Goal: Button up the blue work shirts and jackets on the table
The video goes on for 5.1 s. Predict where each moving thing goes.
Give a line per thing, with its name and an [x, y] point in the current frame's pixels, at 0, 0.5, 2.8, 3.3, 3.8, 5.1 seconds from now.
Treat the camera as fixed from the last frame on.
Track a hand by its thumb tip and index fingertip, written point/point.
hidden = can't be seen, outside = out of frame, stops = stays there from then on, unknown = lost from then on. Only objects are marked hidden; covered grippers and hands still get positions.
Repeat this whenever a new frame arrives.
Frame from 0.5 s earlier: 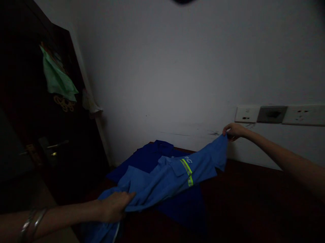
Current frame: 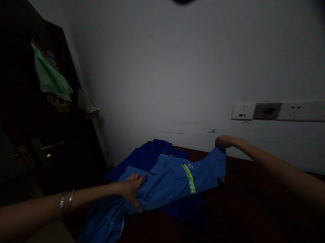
light blue work shirt: [157, 186] [160, 185] hidden [142, 154] hidden [139, 156]
dark blue work jacket: [147, 161] [147, 161] [186, 193] [184, 193] [183, 194] [187, 201]
left hand: [139, 213]/[146, 175] [157, 190]/[162, 181] unknown
right hand: [222, 147]/[216, 147] [203, 191]/[185, 169] outside/[176, 218] outside/[168, 228] outside/[179, 231] [242, 186]/[237, 180]

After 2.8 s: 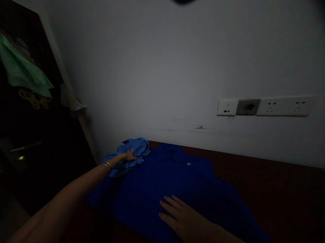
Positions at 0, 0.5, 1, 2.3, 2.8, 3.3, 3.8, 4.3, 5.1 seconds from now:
dark blue work jacket: [170, 189] [170, 189] [168, 191] [174, 197] [175, 203] [170, 214] [167, 208] [168, 198] [166, 195]
right hand: outside/[159, 215] [157, 241]/[153, 226] [174, 242]/[162, 228] [224, 178]/[221, 174] [239, 176]/[240, 175] outside [222, 180]/[222, 184] [204, 157]/[206, 155] [206, 161]/[202, 155]

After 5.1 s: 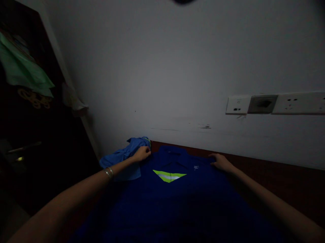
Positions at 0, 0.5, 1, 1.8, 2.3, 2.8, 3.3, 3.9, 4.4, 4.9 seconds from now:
light blue work shirt: [127, 155] [128, 158] [129, 157] [152, 164] [159, 176] [161, 182] stops
dark blue work jacket: [170, 201] [171, 230] stops
left hand: [150, 152]/[150, 153] [146, 139]/[142, 144] [140, 139]/[139, 140] [162, 138]/[164, 134] [170, 185]/[166, 177] [177, 176]/[181, 170] [178, 169]/[179, 170] [181, 161]/[181, 161] [175, 165]/[176, 166] [174, 166]/[174, 168]
right hand: [213, 164]/[208, 156] [207, 163]/[202, 159] [196, 160]/[191, 158] [172, 139]/[169, 137] [181, 153]/[176, 143] [188, 155]/[185, 152] [186, 172]/[182, 169] [184, 165]/[180, 164] [184, 170]/[181, 169] [180, 170]/[177, 168]

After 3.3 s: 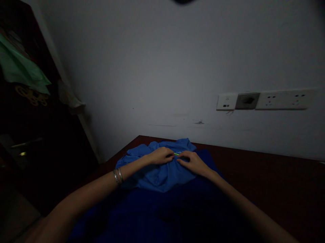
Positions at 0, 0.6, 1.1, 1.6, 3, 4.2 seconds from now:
left hand: [173, 158]/[174, 160] [176, 151]/[176, 151] [170, 155]/[172, 156] [169, 156]/[169, 158] [171, 155]/[167, 164] [171, 155]/[170, 161]
right hand: [179, 160]/[176, 158] [178, 155]/[175, 154] [178, 159]/[175, 158] [175, 159]/[172, 158] [174, 159]/[174, 159] [174, 155]/[174, 156]

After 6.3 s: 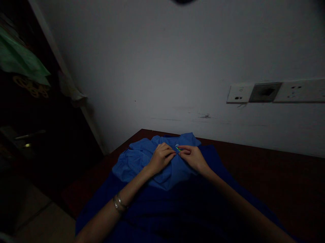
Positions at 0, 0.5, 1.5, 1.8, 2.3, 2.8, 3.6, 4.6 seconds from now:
light blue work shirt: [156, 162] [157, 163] [159, 161] [156, 150] [150, 151] [150, 157] [136, 146] [147, 141]
left hand: [176, 155]/[177, 154] [175, 155]/[176, 155] [166, 147]/[167, 146] [142, 123]/[143, 122] [117, 112]/[117, 111] [139, 126]/[143, 127] [160, 94]/[149, 92] [134, 116]/[137, 101]
right hand: [180, 154]/[176, 148] [180, 155]/[178, 147] [189, 144]/[187, 141] [197, 150]/[189, 137] [193, 143]/[193, 132] [187, 139]/[187, 140] [152, 63]/[147, 55] [165, 58]/[160, 55]

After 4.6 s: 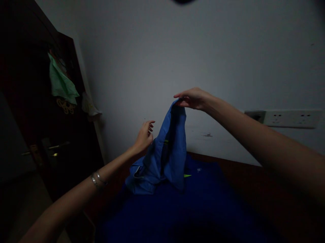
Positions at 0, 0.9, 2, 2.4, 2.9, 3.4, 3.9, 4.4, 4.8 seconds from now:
light blue work shirt: [164, 154] [166, 160] [171, 148] [174, 175] [177, 173] [175, 174] stops
right hand: [178, 98]/[175, 97] [184, 121]/[186, 115] [199, 124]/[193, 117] [192, 160]/[187, 153] [183, 173]/[179, 174] [179, 177]/[176, 177] [178, 179]/[174, 178] [179, 180]/[175, 179] [180, 180]/[176, 179]

